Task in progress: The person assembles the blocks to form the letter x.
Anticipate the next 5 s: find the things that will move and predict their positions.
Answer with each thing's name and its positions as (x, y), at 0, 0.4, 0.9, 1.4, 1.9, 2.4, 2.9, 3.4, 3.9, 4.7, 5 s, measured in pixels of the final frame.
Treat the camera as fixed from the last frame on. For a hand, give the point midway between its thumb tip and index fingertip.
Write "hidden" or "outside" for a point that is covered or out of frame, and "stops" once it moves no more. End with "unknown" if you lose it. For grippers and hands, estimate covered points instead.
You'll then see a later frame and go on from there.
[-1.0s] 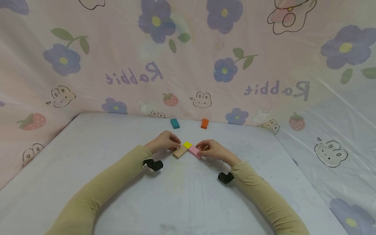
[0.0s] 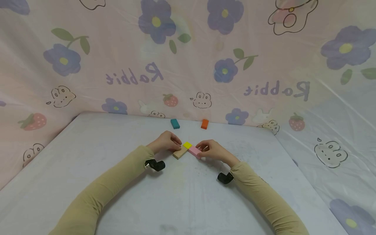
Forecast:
right hand: (198, 153) (198, 150) (205, 130) (212, 120) (214, 119) (213, 120) (209, 122) (207, 122) stops

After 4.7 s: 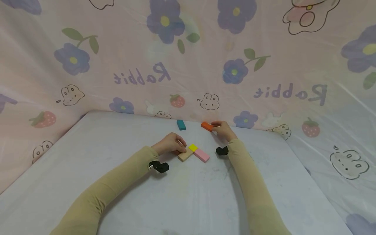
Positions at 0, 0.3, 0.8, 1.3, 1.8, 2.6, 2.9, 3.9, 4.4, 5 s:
orange block: (207, 127) (206, 127) (206, 127) (206, 128) (207, 129) (207, 131) (206, 131) (205, 133) (203, 138) (203, 141)
right hand: (214, 127) (213, 126) (209, 127) (210, 128) (210, 129) (209, 132) (209, 131) (208, 134) (205, 138) (204, 142)

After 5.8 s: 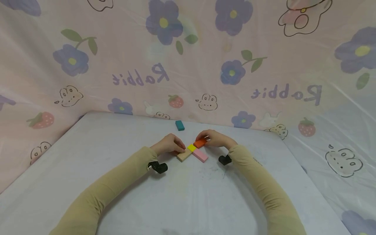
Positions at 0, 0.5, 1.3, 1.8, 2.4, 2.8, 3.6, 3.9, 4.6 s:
right hand: (201, 144) (200, 143) (199, 143) (199, 142) (204, 136) (204, 137) (202, 139) stops

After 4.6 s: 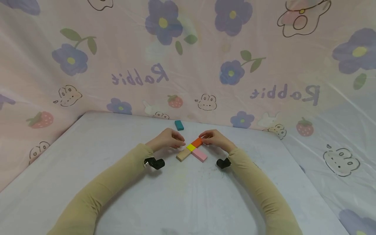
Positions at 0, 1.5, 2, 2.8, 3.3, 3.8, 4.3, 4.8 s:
teal block: (179, 125) (179, 125) (179, 125) (181, 129) (182, 131) (180, 133) (179, 133) (177, 132)
left hand: (185, 144) (180, 126) (181, 125) (181, 127) (181, 131) (179, 132) (180, 133) (177, 132)

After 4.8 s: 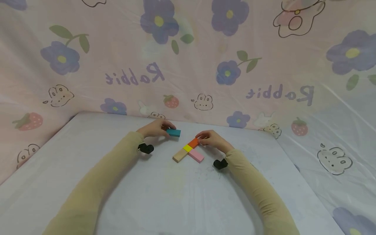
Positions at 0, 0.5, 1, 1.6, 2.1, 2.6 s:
teal block: (174, 133) (171, 141) (172, 143) (177, 143) stops
left hand: (173, 133) (171, 141) (172, 142) (178, 142) stops

